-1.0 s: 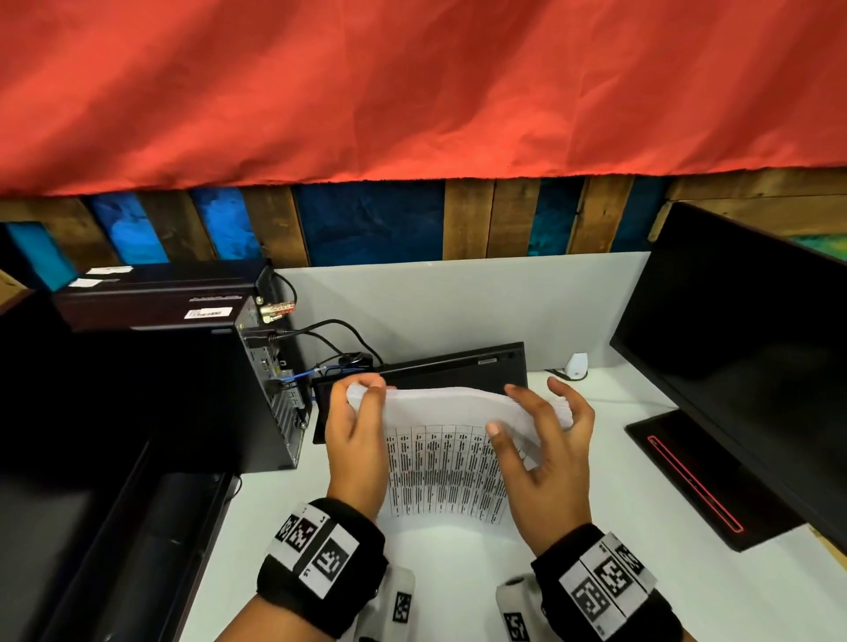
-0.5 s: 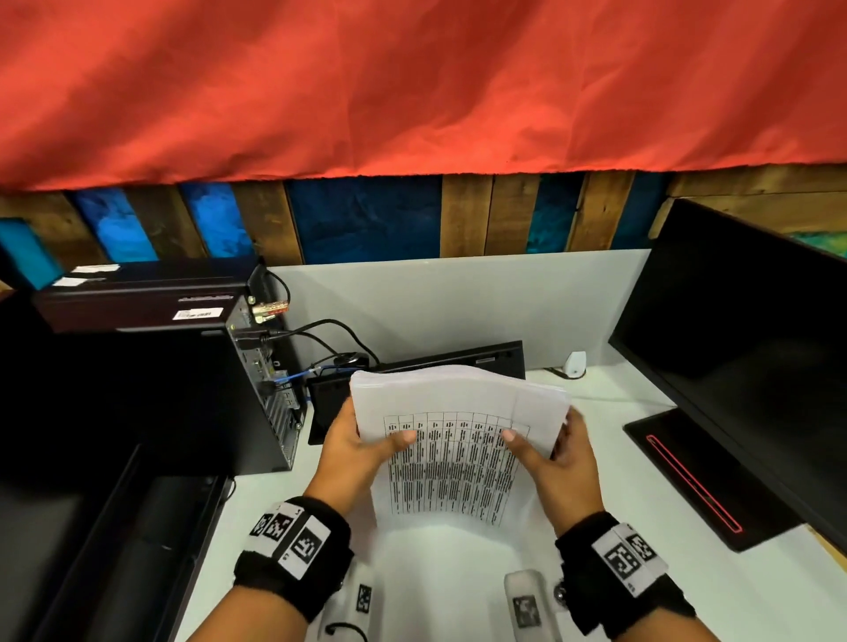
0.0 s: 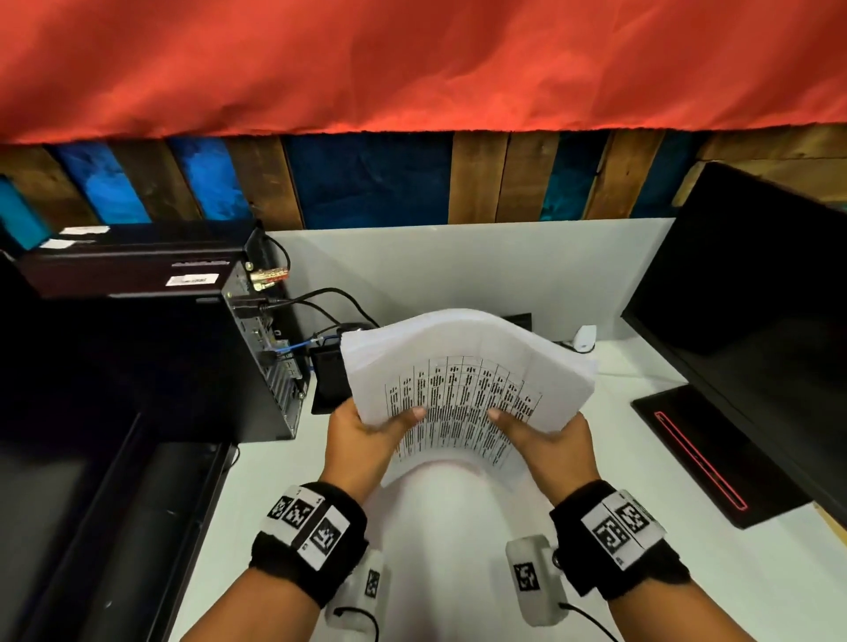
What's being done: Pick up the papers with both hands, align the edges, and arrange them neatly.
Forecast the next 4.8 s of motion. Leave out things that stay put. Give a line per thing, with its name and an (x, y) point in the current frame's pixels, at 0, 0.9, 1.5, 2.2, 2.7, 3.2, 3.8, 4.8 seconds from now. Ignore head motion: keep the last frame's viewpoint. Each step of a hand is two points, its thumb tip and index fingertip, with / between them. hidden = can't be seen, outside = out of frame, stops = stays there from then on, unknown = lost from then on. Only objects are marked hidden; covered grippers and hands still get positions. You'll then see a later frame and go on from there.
stack of printed white papers: (459, 404) (418, 391) (381, 372) (438, 462) (440, 449) (433, 458) (429, 468) (443, 456)
left hand: (420, 412)/(408, 382) (389, 429)/(386, 404) (379, 418)/(377, 388) (337, 451)/(326, 427) (349, 429)/(335, 433) (328, 423)/(325, 423) (338, 481)/(338, 449) (361, 480)/(351, 458)
right hand: (494, 414)/(507, 396) (497, 485)/(499, 465) (475, 415)/(475, 383) (529, 450)/(529, 423) (526, 454)/(571, 404) (517, 453)/(550, 406) (516, 455)/(532, 403) (525, 473)/(537, 452)

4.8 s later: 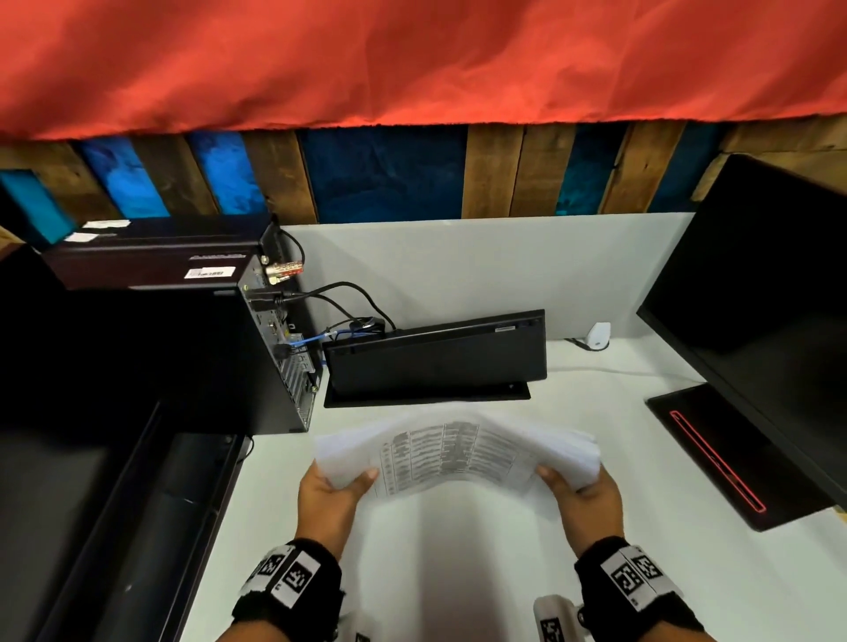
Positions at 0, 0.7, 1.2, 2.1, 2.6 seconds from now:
stack of printed white papers: (455, 449) (455, 445) (446, 470) (491, 466) (600, 499)
left hand: (373, 470)/(364, 449) (363, 457)/(360, 435) (368, 468)/(361, 443) (434, 471)/(437, 456) (536, 480)/(524, 492)
right hand: (538, 467)/(551, 447) (543, 454)/(552, 431) (530, 455)/(534, 421) (550, 395)/(544, 391) (654, 462)/(662, 466)

